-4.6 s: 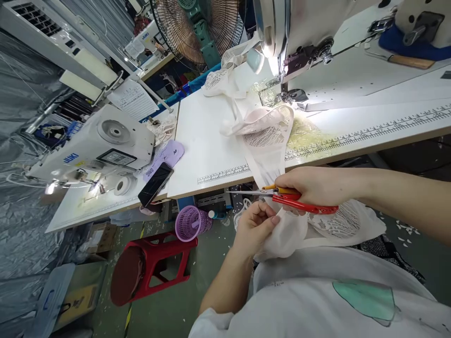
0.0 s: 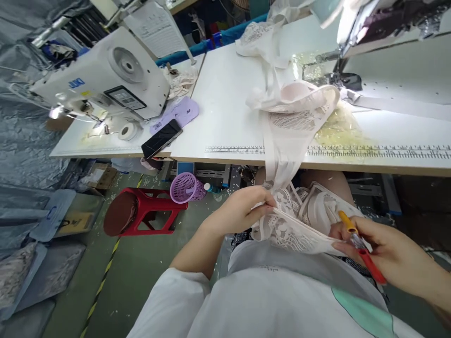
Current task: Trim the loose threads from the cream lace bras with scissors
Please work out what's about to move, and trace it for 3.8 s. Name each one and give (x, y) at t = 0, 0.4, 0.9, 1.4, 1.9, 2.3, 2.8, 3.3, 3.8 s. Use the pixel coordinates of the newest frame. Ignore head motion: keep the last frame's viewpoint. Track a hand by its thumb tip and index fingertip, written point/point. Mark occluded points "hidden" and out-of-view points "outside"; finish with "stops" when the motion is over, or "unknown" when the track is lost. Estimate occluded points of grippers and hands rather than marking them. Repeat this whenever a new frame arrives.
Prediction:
red and yellow scissors: (358, 244) (370, 256) (415, 222) (419, 219) (385, 238) (366, 235) (363, 232) (376, 220) (337, 236)
cream lace bra: (303, 230) (322, 237) (344, 253) (328, 246) (321, 238) (315, 237) (312, 236) (312, 233) (298, 229)
left hand: (273, 207)/(274, 212) (328, 217)/(327, 174) (358, 230)/(375, 180) (364, 225)/(355, 231) (350, 213)/(337, 223) (343, 210)/(333, 216) (339, 209)/(327, 213) (331, 199)/(316, 205) (304, 191)/(291, 196)
right hand: (334, 247)/(342, 247) (343, 256)/(359, 259) (356, 224)/(376, 224) (364, 213)/(390, 217) (393, 255)/(372, 250) (369, 256)/(369, 255) (359, 253)/(374, 256) (357, 224)/(365, 239) (328, 233)/(344, 243)

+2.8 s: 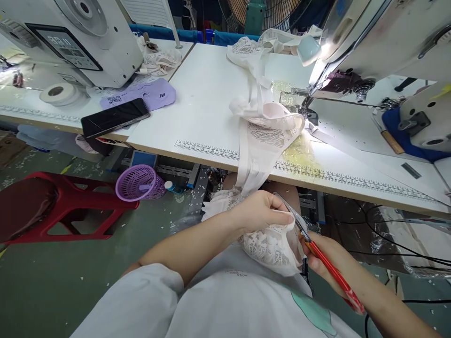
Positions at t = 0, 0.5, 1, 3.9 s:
red and yellow scissors: (309, 241) (318, 231) (290, 244) (308, 220)
cream lace bra: (273, 246) (274, 242) (261, 239) (258, 236)
cream lace bra: (266, 127) (266, 127) (266, 127) (248, 158)
left hand: (296, 220)/(286, 224) (292, 211)/(279, 216) (271, 202)/(259, 206) (261, 201)/(255, 199)
right hand: (306, 260)/(314, 262) (306, 235)/(309, 247) (283, 242)/(294, 251) (286, 220)/(282, 212)

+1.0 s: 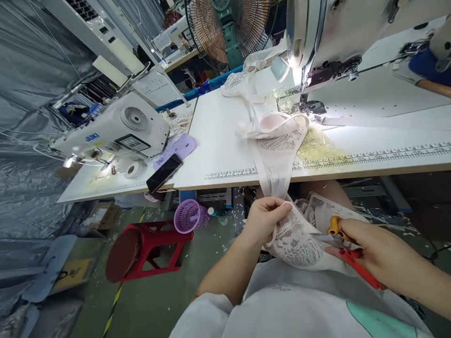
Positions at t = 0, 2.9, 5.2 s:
red and yellow scissors: (342, 244) (349, 213) hidden
cream lace bra: (276, 136) (265, 169) (300, 266)
left hand: (297, 205)/(289, 211) (290, 206)/(285, 204) (265, 229)/(265, 224)
right hand: (333, 243)/(350, 251) (322, 218)/(318, 211) unknown

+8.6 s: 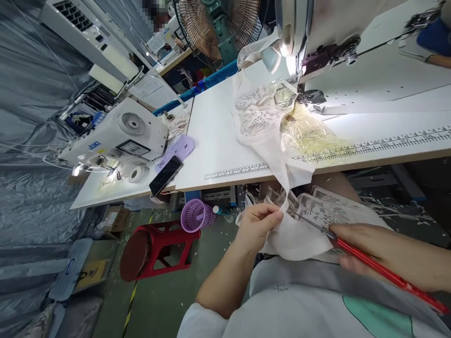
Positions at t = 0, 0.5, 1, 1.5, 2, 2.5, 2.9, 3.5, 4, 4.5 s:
red and yellow scissors: (335, 240) (317, 235) (320, 226) (324, 217) (333, 227) (342, 237) (342, 235) (347, 234) (365, 240) (391, 209)
cream lace bra: (307, 233) (298, 239) (307, 237) (319, 248) (320, 234) (322, 250) (316, 247) (307, 245) (299, 253) (337, 249)
left hand: (285, 214)/(283, 217) (289, 215)/(286, 223) (294, 217)/(291, 223) (307, 222)/(313, 232) (278, 219)/(279, 221) (313, 237)/(310, 240) (304, 233)/(304, 237) (278, 227)/(284, 228) (290, 223)/(285, 199) (325, 222)/(315, 185)
right hand: (329, 256)/(349, 257) (305, 249)/(333, 249) unknown

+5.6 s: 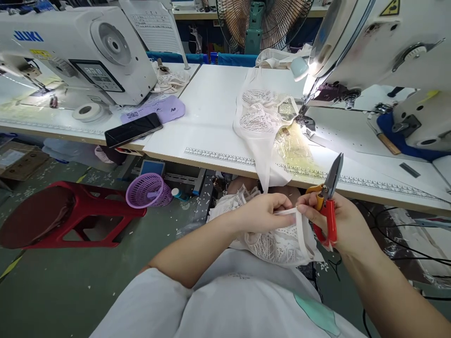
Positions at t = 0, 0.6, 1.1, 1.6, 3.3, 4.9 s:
red and yellow scissors: (326, 204) (333, 211) (317, 225) (305, 235) (294, 251) hidden
cream lace bra: (282, 242) (290, 245) (274, 240) (272, 240) (259, 233) (258, 230)
cream lace bra: (259, 116) (259, 116) (259, 116) (259, 116) (259, 116) (259, 131)
left hand: (297, 223)/(291, 219) (301, 219)/(293, 226) (290, 215)/(278, 217) (285, 217)/(280, 215) (275, 205)/(261, 208) (247, 142)/(256, 137)

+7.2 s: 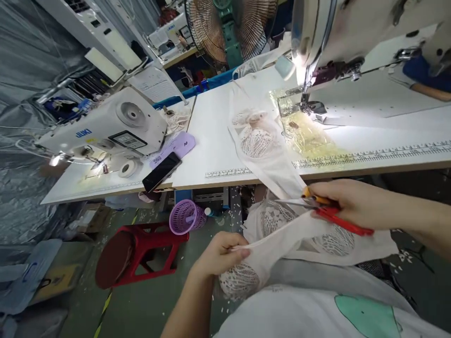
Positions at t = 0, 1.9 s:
cream lace bra: (289, 244) (311, 240)
left hand: (251, 249)/(249, 257) (288, 221)/(280, 231)

